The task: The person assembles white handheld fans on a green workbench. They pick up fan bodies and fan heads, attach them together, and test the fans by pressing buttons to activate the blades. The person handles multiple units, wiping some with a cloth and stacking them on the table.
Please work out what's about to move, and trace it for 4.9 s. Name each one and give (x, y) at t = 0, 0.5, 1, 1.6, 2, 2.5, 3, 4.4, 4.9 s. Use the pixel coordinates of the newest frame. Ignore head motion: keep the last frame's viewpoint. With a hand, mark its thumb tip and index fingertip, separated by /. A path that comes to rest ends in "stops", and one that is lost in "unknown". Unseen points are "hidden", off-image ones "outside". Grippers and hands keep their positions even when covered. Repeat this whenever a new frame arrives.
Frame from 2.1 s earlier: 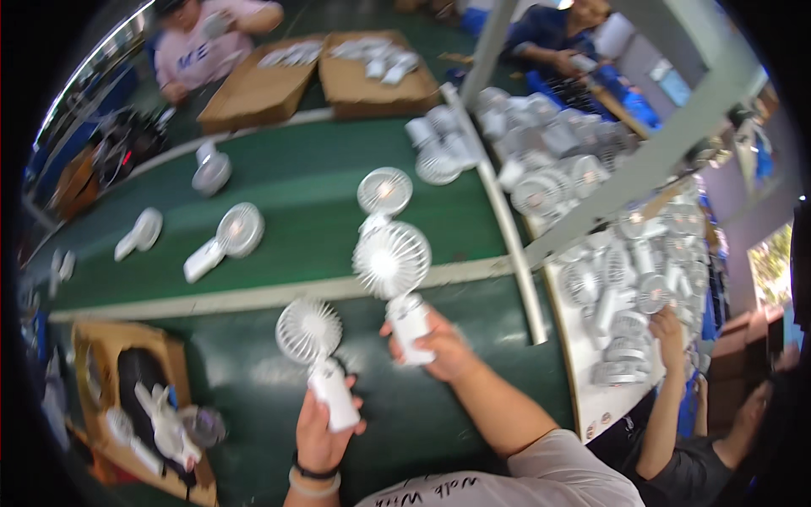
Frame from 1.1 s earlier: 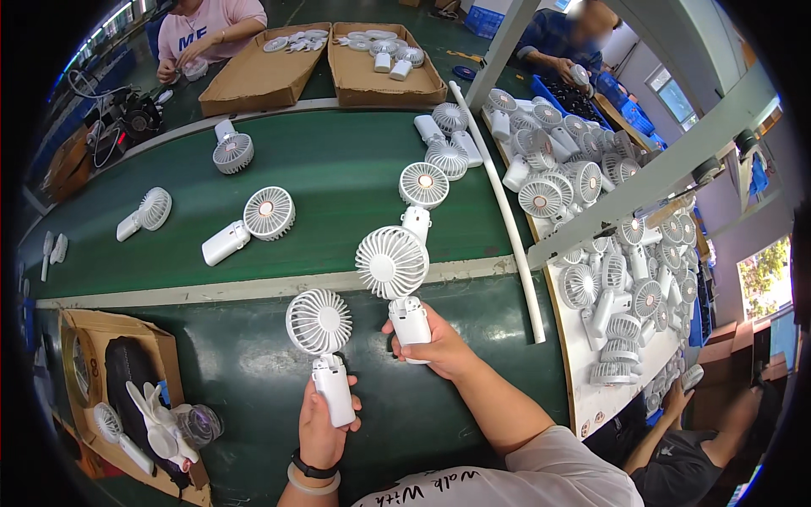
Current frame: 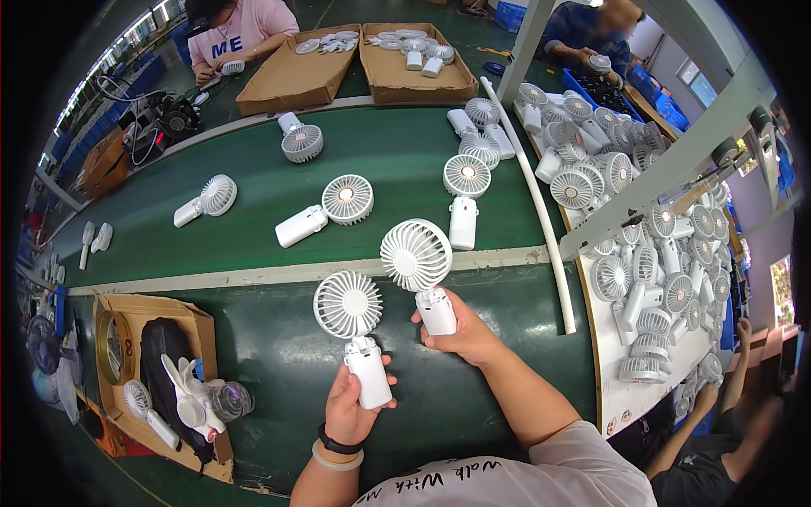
white handheld fan: (357, 336) (357, 337) (355, 333) (367, 336) (373, 357) (373, 360) (373, 358) (364, 355) (357, 365)
white handheld fan: (424, 279) (426, 284) (428, 283) (435, 281) (435, 283) (431, 288) (431, 287) (424, 304) (423, 306)
left hand: (350, 373)/(366, 349) (346, 373)/(368, 352) (344, 372)/(363, 349) (346, 371)/(380, 356) (387, 392)/(383, 362) (385, 381)/(380, 358) (385, 381)/(379, 354) (401, 394)/(391, 364) (404, 409)/(392, 384)
right hand: (428, 342)/(422, 289) (430, 338)/(421, 290) (433, 333)/(423, 292) (456, 311)/(426, 290) (462, 304)/(425, 291) (461, 306)/(422, 305) (463, 305)/(421, 297) (424, 329)/(419, 309) (426, 330)/(418, 313)

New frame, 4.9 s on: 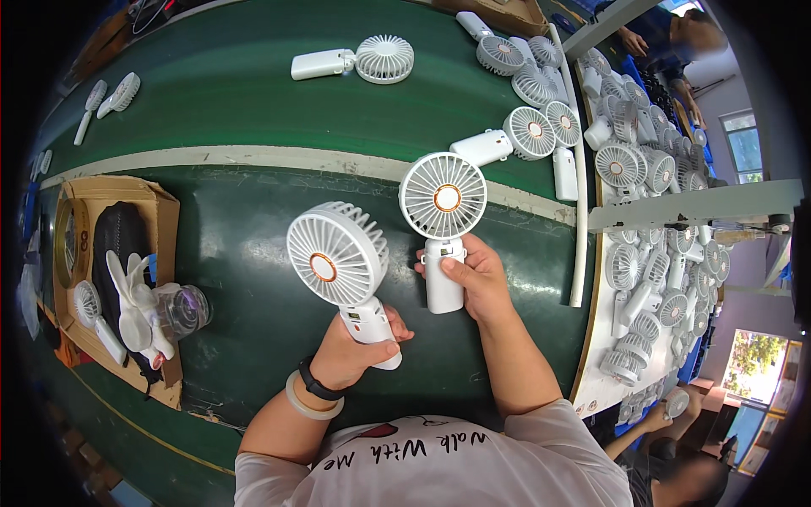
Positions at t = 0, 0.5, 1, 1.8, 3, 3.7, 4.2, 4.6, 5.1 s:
white handheld fan: (351, 286) (341, 279) (325, 267) (317, 263) (321, 271) (349, 302) (485, 269) (478, 269) (535, 319)
white handheld fan: (444, 232) (440, 234) (363, 249) (351, 244) (361, 251) (377, 252) (450, 244) (440, 245) (507, 285)
white handheld fan: (508, 141) (508, 141) (508, 141) (461, 201) (443, 230) (373, 205) (389, 251) (382, 254) (496, 297)
left hand: (399, 352)/(387, 317) (382, 337)/(384, 275) (335, 313)/(364, 268) (329, 308)/(349, 255) (333, 324)/(353, 260) (402, 354)/(390, 288) (413, 340)/(372, 263) (412, 339)/(390, 270) (410, 345)/(434, 352)
right hand: (442, 261)/(433, 238) (439, 264)/(426, 239) (460, 193)/(470, 165) (503, 226)/(454, 201) (436, 261)/(431, 229) (403, 333)/(398, 251) (512, 302)/(423, 254) (504, 296)/(420, 259) (540, 358)/(484, 294)

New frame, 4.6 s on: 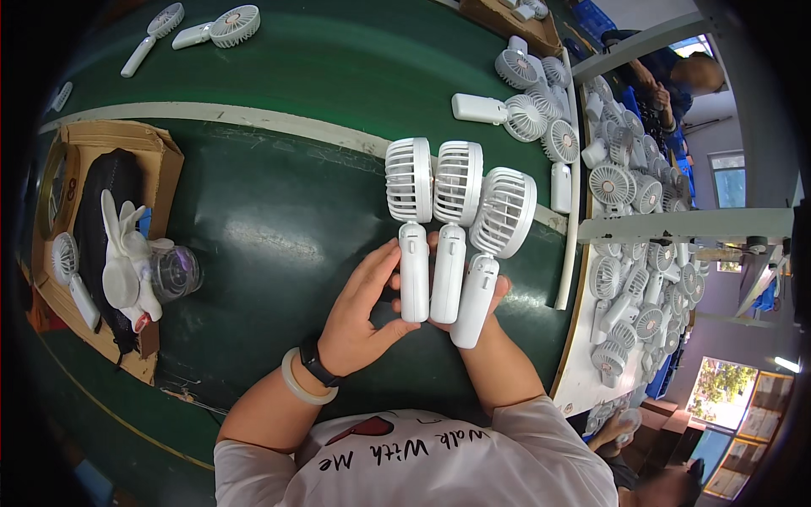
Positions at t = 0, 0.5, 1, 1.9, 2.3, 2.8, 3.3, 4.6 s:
white handheld fan: (488, 255) (536, 307) (665, 386) hidden hidden hidden hidden hidden
white handheld fan: (454, 228) (514, 272) (664, 375) hidden hidden hidden hidden hidden
white handheld fan: (411, 224) (496, 262) (664, 366) hidden hidden hidden hidden hidden
white handheld fan: (504, 113) (504, 113) (504, 113) (504, 113) (507, 122) (460, 163) (420, 229) (419, 166)
white handheld fan: (542, 100) (542, 100) (542, 100) (542, 100) (542, 100) (542, 100) (542, 100) (495, 151)
left hand: (414, 320)/(404, 247) (408, 328)/(433, 336) (389, 296)/(402, 294) (423, 310)/(451, 284) (431, 314)/(458, 287) (399, 236)/(436, 216) (418, 259)/(421, 232) (409, 189)/(445, 173)
right hand: (511, 282)/(431, 240) (540, 344)/(489, 280) (669, 382)/(665, 366) (675, 338)/(684, 328) (497, 140)/(486, 110) (449, 253)/(424, 224) (508, 123)/(516, 103) (511, 190)/(511, 176)

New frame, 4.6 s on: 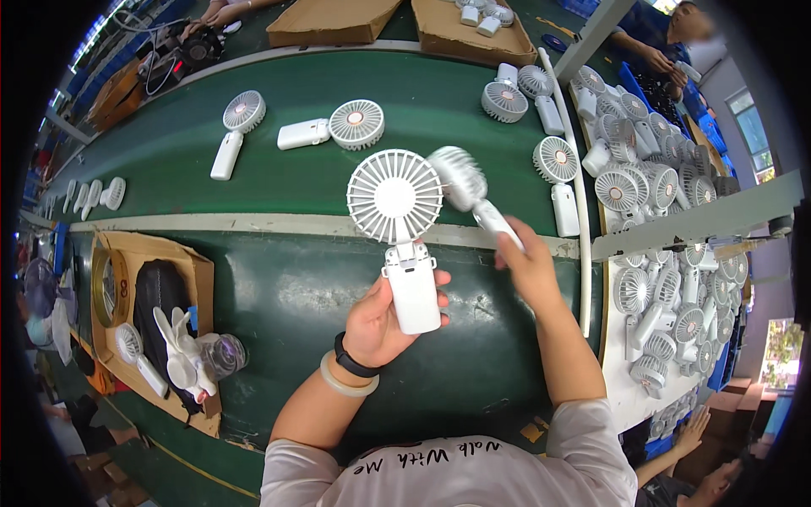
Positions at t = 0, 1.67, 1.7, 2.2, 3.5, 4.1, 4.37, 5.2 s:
white handheld fan: (403, 241) (410, 257) (410, 257) (392, 251) (377, 261) (391, 251) stops
white handheld fan: (476, 202) (481, 223) (480, 223) (479, 225) (467, 234) (423, 240) stops
white handheld fan: (333, 128) (333, 128) (333, 128) (333, 128) (333, 128) (333, 128) (497, 144) (514, 223)
left hand: (383, 276)/(420, 247) (417, 288)/(412, 252) (418, 287)/(412, 252) (407, 283)/(396, 252) (428, 312)/(413, 255) stops
right hand: (499, 237)/(503, 218) (517, 241)/(465, 226) (515, 241)/(465, 225) (514, 240)/(462, 226) (455, 261)/(452, 236) (449, 170)/(457, 142) (445, 158)/(465, 147) (493, 266)/(483, 231)

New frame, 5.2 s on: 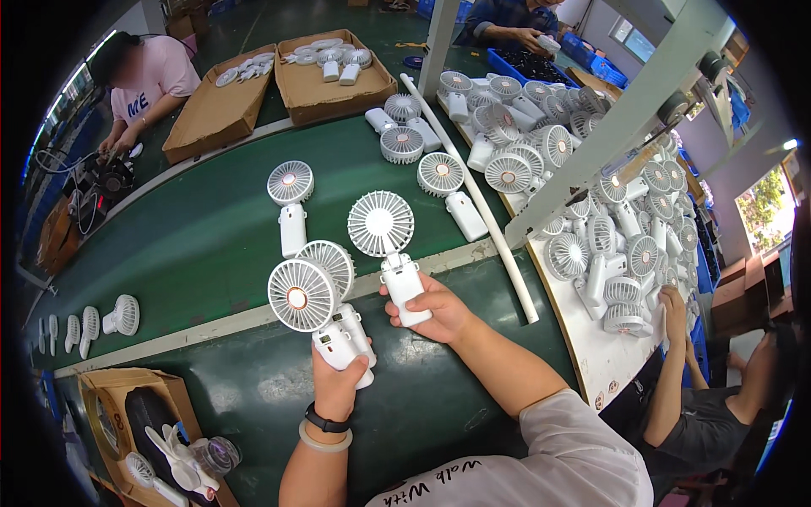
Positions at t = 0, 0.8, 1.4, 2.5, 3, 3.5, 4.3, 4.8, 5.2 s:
white handheld fan: (318, 319) (312, 327) (310, 332) (318, 342) (365, 333) (443, 267) (612, 350) (657, 362) (644, 369)
white handheld fan: (337, 297) (335, 304) (340, 310) (344, 307) (338, 280) (408, 260) (584, 323) (643, 337) (626, 343)
white handheld fan: (390, 256) (400, 252) (387, 269) (391, 274) (346, 242) (373, 267) (551, 366) (624, 359) (608, 378)
left hand: (366, 359)/(338, 321) (363, 363)/(339, 325) (339, 379)/(347, 323) (379, 381)/(348, 320) (403, 391)/(388, 342) (385, 364)/(383, 354) outside outside outside
right hand: (409, 297)/(390, 269) (440, 257)/(394, 265) (407, 291)/(392, 276) (390, 300)/(383, 273) (375, 370)/(356, 309) (469, 274)/(396, 266) (618, 382)/(565, 314) (658, 391)/(628, 332) (649, 398)/(608, 340)

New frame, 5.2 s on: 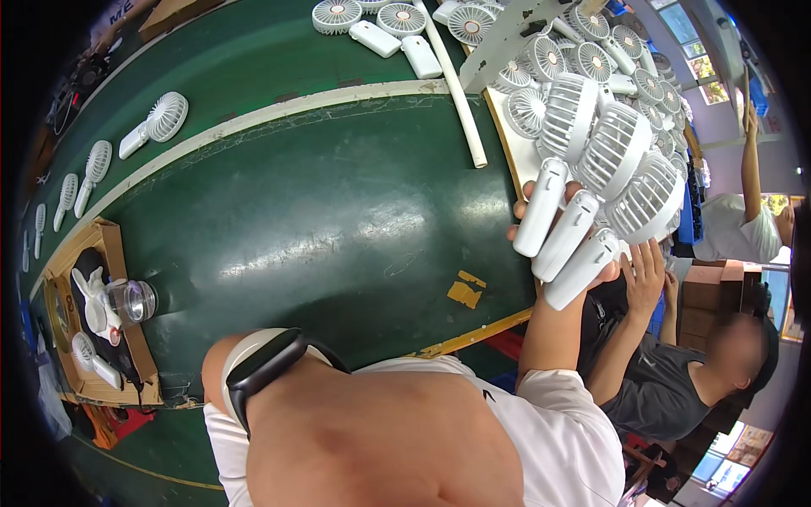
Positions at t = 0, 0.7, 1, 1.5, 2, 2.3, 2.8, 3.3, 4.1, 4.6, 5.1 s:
white handheld fan: (616, 232) (656, 215) (664, 209) hidden hidden hidden hidden hidden hidden hidden hidden
white handheld fan: (592, 190) (637, 192) hidden hidden hidden hidden hidden hidden hidden hidden hidden
white handheld fan: (556, 160) (616, 174) hidden hidden hidden hidden hidden hidden hidden hidden hidden
white handheld fan: (94, 360) (94, 360) (94, 360) (94, 360) (97, 362) (105, 356) (63, 358) (60, 333) (67, 295) (82, 382) (134, 265)
clear bottle with white rabbit-shaped top: (113, 304) (113, 304) (113, 304) (113, 304) (113, 304) (113, 304) (109, 308) (91, 303) (75, 305) (107, 302) (93, 312)
left hand: outside (363, 298)/(376, 255) (262, 273)/(242, 233) (191, 315)/(177, 302) (113, 372)/(111, 392) (116, 356)/(127, 373) (74, 399)/(66, 348) (75, 368)/(67, 328) (85, 331)/(77, 291) (96, 429)/(62, 355) (143, 315)/(147, 255)
right hand: (621, 276)/(569, 182) (657, 227)/(637, 205) (660, 196)/(649, 196) (650, 189)/(653, 193) (654, 143)/(663, 131) (310, 172)/(296, 155) (151, 316)/(118, 255) (148, 316)/(118, 255) (163, 272)/(131, 259) (137, 328)/(115, 276) (185, 243)/(184, 241)

